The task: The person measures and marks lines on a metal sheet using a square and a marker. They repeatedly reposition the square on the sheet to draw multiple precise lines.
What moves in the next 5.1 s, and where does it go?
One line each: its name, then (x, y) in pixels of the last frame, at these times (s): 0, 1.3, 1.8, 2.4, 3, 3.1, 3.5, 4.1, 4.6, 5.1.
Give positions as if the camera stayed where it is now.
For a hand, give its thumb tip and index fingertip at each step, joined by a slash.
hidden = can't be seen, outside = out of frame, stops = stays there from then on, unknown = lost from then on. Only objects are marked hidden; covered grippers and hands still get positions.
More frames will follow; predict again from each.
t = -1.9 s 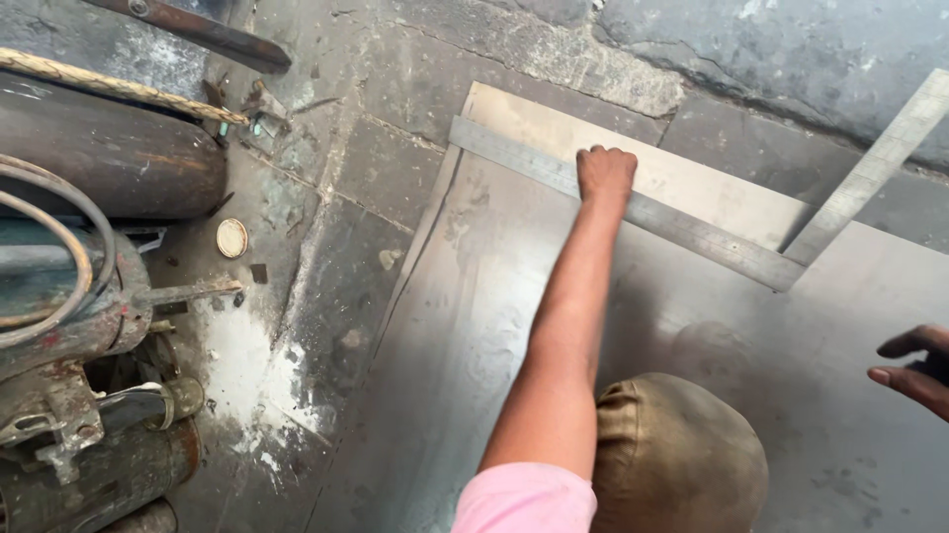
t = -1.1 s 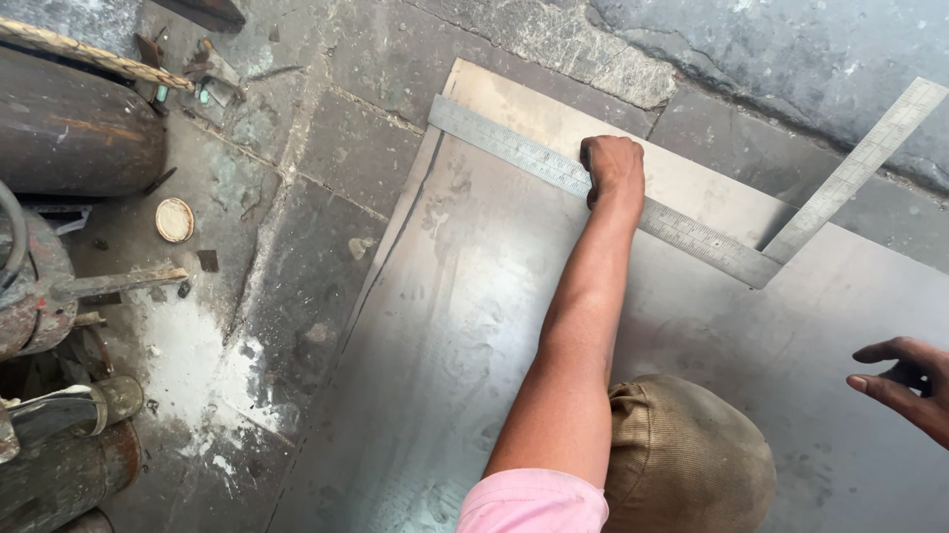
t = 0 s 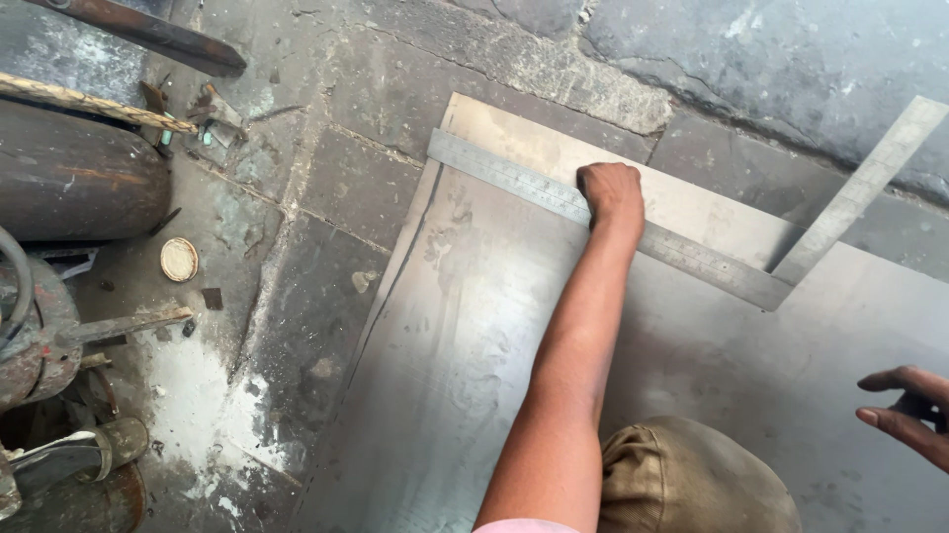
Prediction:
steel L-shaped square: (664, 246) (656, 243) (666, 248) (620, 245) (624, 248) (625, 247) (630, 243) (768, 405) (859, 518) outside
small dark marker: (919, 406) outside hidden hidden outside outside outside outside hidden hidden
left hand: (617, 191)/(616, 184) (615, 178)/(618, 182) (621, 234)/(633, 196) (598, 244)/(591, 196) (590, 243)/(589, 202) (591, 243)/(591, 201) (598, 242)/(602, 198) (617, 423)/(595, 382) (688, 455)/(682, 413) (739, 471)/(750, 432)
right hand: (848, 408)/(860, 383) (892, 384)/(913, 362) outside outside outside outside outside outside outside outside

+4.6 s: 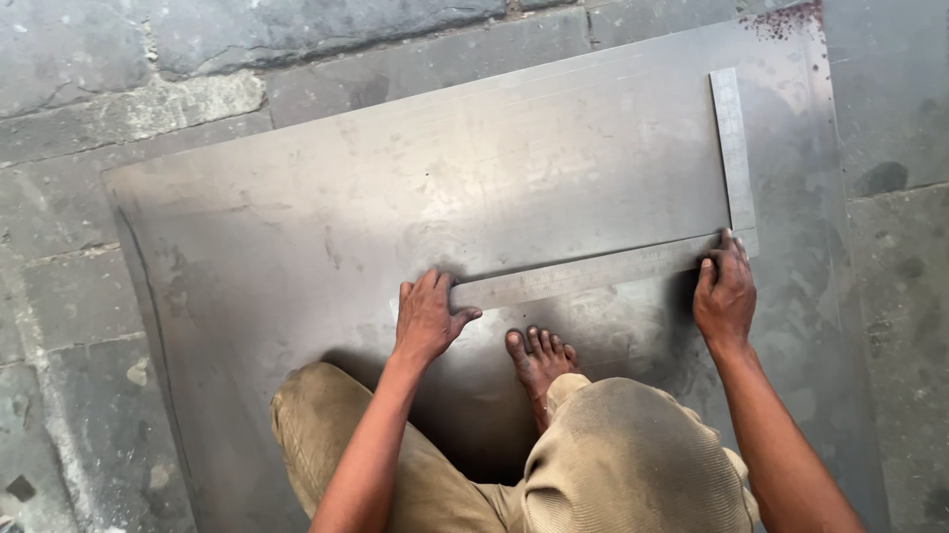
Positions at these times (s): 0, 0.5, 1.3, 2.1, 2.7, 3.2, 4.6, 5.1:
steel L-shaped square: (608, 269) (674, 251) (672, 248) (667, 248) (666, 248) (661, 248) (608, 259) (526, 281)
small dark marker: hidden hidden hidden (698, 272) (680, 270) (673, 267) (697, 282) hidden
left hand: (477, 317)/(452, 288) (516, 300)/(504, 265) (510, 296)/(492, 262) (516, 295)/(500, 266) (518, 295)/(503, 265) (520, 293)/(505, 262) (460, 299)/(442, 256) (384, 327)/(356, 297)
right hand: (705, 253)/(706, 246) (783, 227)/(780, 221) (783, 245)/(779, 238) (696, 278)/(700, 264) (675, 276)/(680, 267) (678, 269)/(683, 267) (686, 278)/(691, 275) (627, 303)/(632, 305)

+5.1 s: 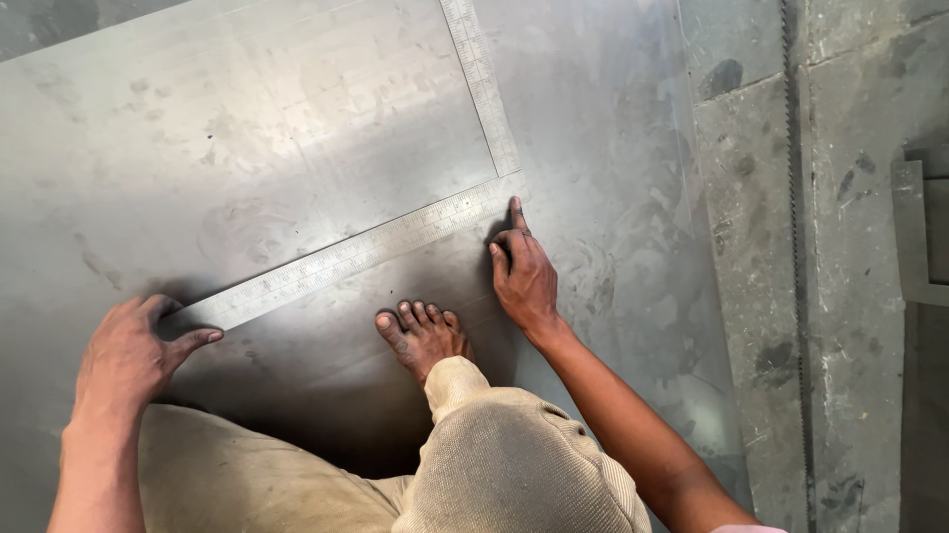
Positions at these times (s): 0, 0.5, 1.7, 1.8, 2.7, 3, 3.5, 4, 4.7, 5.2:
steel L-shaped square: (383, 244) (386, 240) (396, 235) (398, 234) (403, 232) (402, 232) (399, 231) (398, 232) (398, 233) (391, 236)
small dark marker: hidden hidden (365, 274) (366, 270) (379, 299) (374, 287) (387, 266) (385, 281) (342, 287) (330, 287)
left hand: (217, 336)/(168, 307) (226, 328)/(193, 293) (246, 320)/(200, 294) (244, 319)/(201, 293) (243, 318)/(201, 289) (243, 320)/(201, 290) (238, 317)/(193, 285) (244, 318)/(201, 287) stops
right hand: (495, 247)/(501, 248) (509, 264)/(506, 254) (370, 278)/(365, 273) (375, 275)/(372, 273) (380, 297)/(378, 291) (382, 289)/(382, 280) (394, 272)/(389, 262) (389, 289)/(380, 275) (344, 295)/(337, 282) (334, 295)/(328, 285)

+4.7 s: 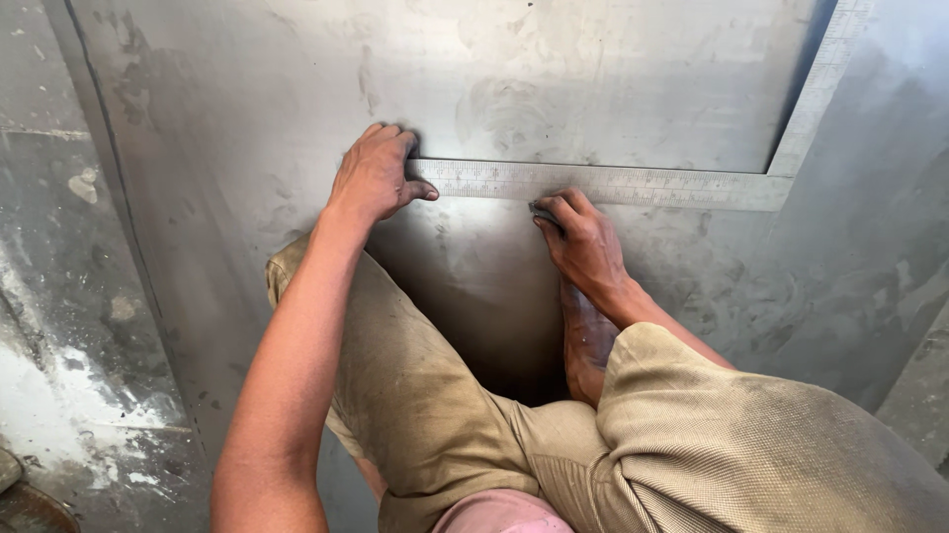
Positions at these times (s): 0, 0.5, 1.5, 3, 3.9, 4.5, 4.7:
small dark marker: (540, 212) (529, 207) (576, 172) (526, 216) (506, 204) stops
right hand: (537, 220)/(538, 205) (529, 215)/(529, 204) (565, 186)/(570, 162) (526, 224)/(525, 211) (507, 213)/(507, 206) (514, 213)/(514, 210) (518, 268)/(517, 266)

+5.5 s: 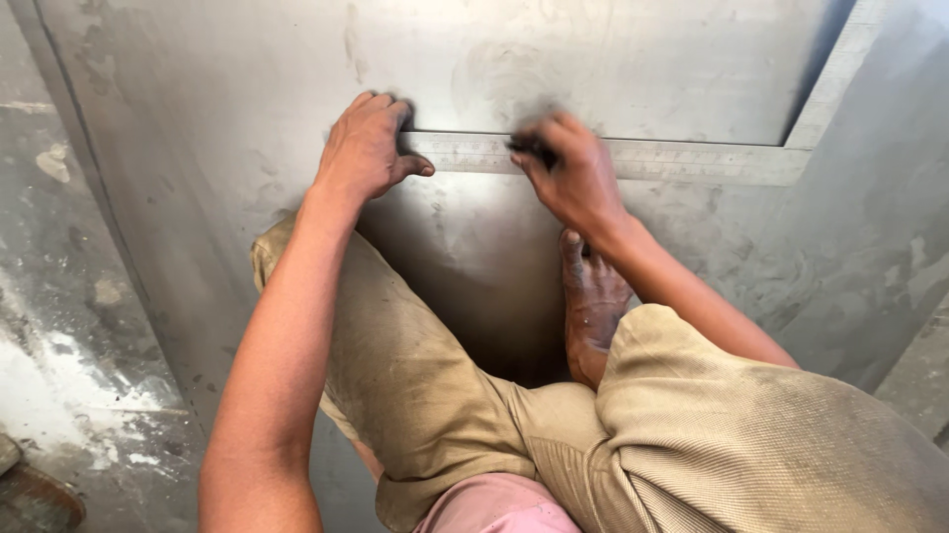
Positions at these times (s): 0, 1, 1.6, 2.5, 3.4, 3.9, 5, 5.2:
steel L-shaped square: (623, 158) (614, 154) (590, 53) outside outside outside (444, 10) (456, 19)
small dark marker: (520, 145) (602, 173) (658, 106) (746, 0) outside outside hidden hidden
left hand: (431, 174)/(406, 124) (430, 170)/(405, 122) (392, 89)/(353, 36) outside outside outside (480, 211)/(434, 186) (451, 92)/(421, 77)
right hand: (512, 157)/(518, 141) (605, 184)/(608, 173) (726, 72)/(784, 26) (751, 8)/(755, 1) outside outside (493, 254)/(486, 214) (489, 268)/(462, 220)

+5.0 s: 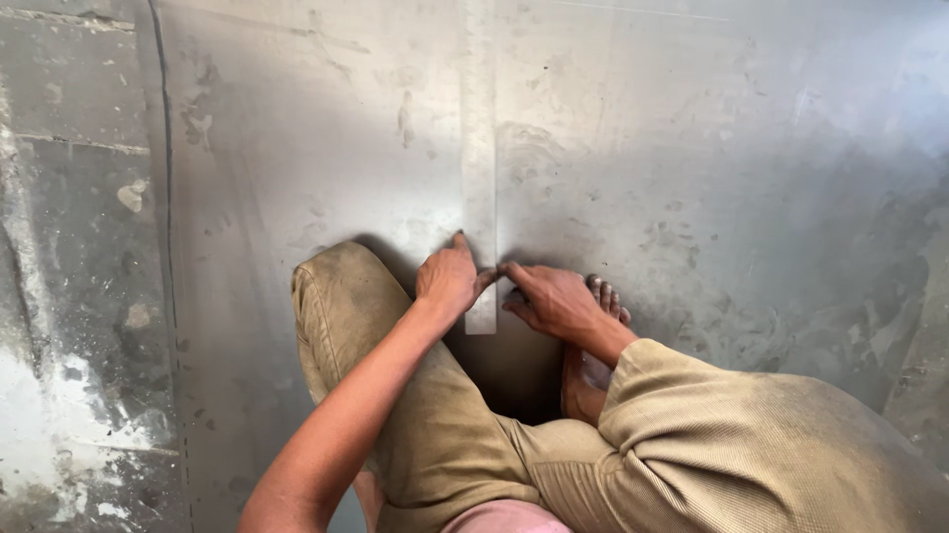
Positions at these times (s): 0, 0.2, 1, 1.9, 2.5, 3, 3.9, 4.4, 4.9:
steel L-shaped square: (477, 104) (487, 110) (511, 99) (512, 112) (516, 102) (521, 69) (524, 71) (563, 95) (567, 94)
small dark marker: hidden hidden hidden hidden hidden outside (660, 217) hidden hidden
left hand: (495, 267)/(454, 244) (479, 164)/(454, 151) (536, 111)/(497, 32) (535, 114)/(499, 46) (532, 115)/(512, 41) (531, 114)/(516, 39) (532, 152)/(514, 92) (571, 175)/(557, 115) (579, 154)/(559, 77)
right hand: (506, 303)/(502, 267) (502, 317)/(480, 271) (495, 322)/(475, 286) (494, 324)/(472, 285) (533, 260)/(518, 230) outside (667, 213)/(666, 200) (530, 315)/(509, 283) (515, 304)/(512, 275)

